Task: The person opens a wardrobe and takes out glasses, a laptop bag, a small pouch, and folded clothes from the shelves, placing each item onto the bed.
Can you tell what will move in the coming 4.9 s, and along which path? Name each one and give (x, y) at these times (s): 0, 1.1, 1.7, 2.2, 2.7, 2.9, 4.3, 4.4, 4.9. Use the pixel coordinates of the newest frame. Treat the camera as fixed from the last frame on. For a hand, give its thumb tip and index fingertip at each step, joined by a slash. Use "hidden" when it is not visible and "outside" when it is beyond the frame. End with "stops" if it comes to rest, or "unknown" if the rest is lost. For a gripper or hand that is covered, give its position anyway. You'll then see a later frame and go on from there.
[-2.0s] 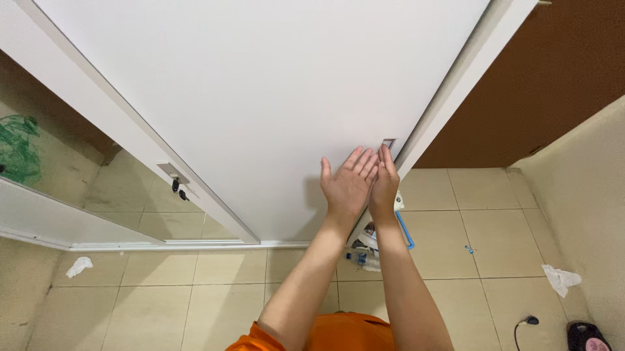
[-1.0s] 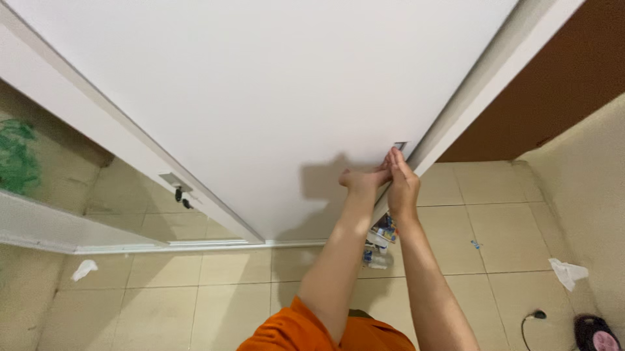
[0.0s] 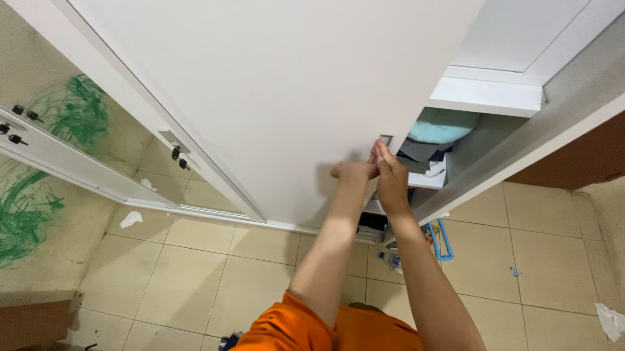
white sliding wardrobe door: (278, 107) (229, 95) (202, 104) (199, 101) (235, 173) stops
left hand: (337, 159)/(365, 150) (290, 170)/(304, 154) (271, 172)/(287, 160) (277, 165)/(299, 152) (370, 132)/(419, 99) (399, 138)/(466, 91) (354, 152)/(419, 81) (359, 152)/(420, 84) (353, 139)/(410, 74)
right hand: (380, 157)/(377, 141) (324, 158)/(320, 143) (302, 161)/(296, 145) (301, 165)/(300, 147) (548, 168)/(520, 110) outside outside outside outside

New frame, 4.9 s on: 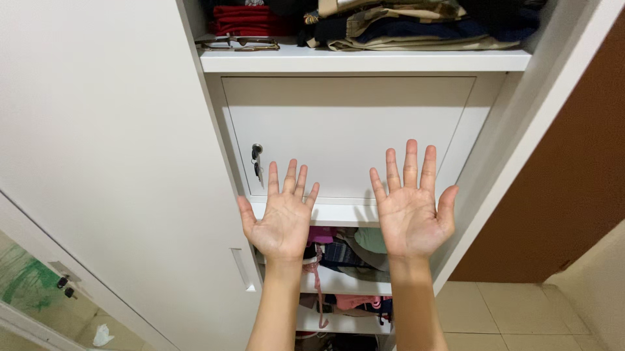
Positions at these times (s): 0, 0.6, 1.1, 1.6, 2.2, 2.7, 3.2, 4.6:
left hand: (238, 196)/(275, 160) (236, 211)/(275, 177) (233, 241)/(266, 212) (251, 262)/(278, 245) (279, 252)/(285, 255) (296, 227)/(302, 228) (299, 212)/(298, 196) (254, 129)/(266, 115)
right hand: (459, 186)/(430, 144) (450, 197)/(424, 159) (427, 230)/(398, 200) (422, 259)/(396, 237) (390, 258)/(382, 244) (363, 238)/(358, 225) (315, 233)/(317, 211) unknown

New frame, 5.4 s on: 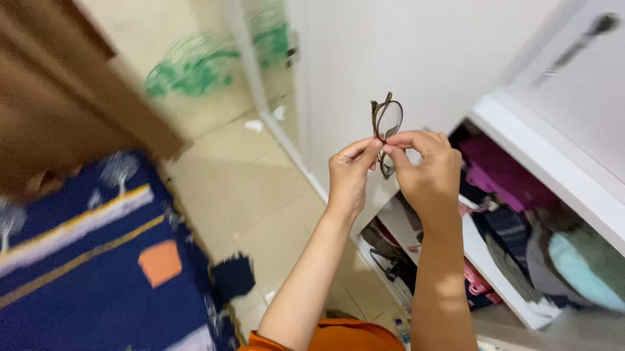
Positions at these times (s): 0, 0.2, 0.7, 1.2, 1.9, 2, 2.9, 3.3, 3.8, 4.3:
round-framed glasses: (386, 138) (307, 150) (120, 248) (12, 349) outside outside outside outside outside outside
left hand: (378, 142)/(381, 138) (299, 157)/(304, 154) (126, 252)/(131, 246) (34, 343)/(38, 336) outside outside outside outside outside outside
right hand: (389, 146)/(391, 140) (307, 163)/(312, 146) (129, 251)/(137, 223) outside/(13, 326) outside outside outside outside outside outside

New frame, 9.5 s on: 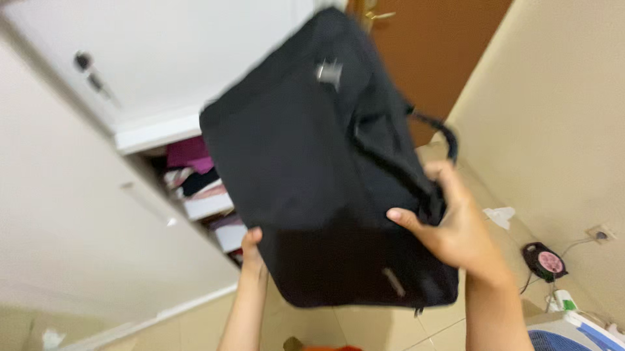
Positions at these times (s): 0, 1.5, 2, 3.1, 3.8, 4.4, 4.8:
black laptop bag: (332, 180) hidden outside outside outside outside outside
left hand: (260, 233)/(276, 209) outside outside outside outside outside outside
right hand: (393, 212)/(418, 172) outside outside outside outside outside outside

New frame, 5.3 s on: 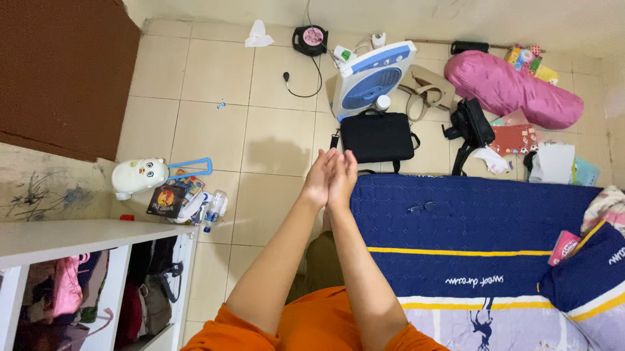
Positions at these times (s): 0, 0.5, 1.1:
left hand: (322, 152)/(337, 151) (273, 150)/(299, 138) outside
right hand: (343, 159)/(347, 151) (319, 152)/(326, 135) outside

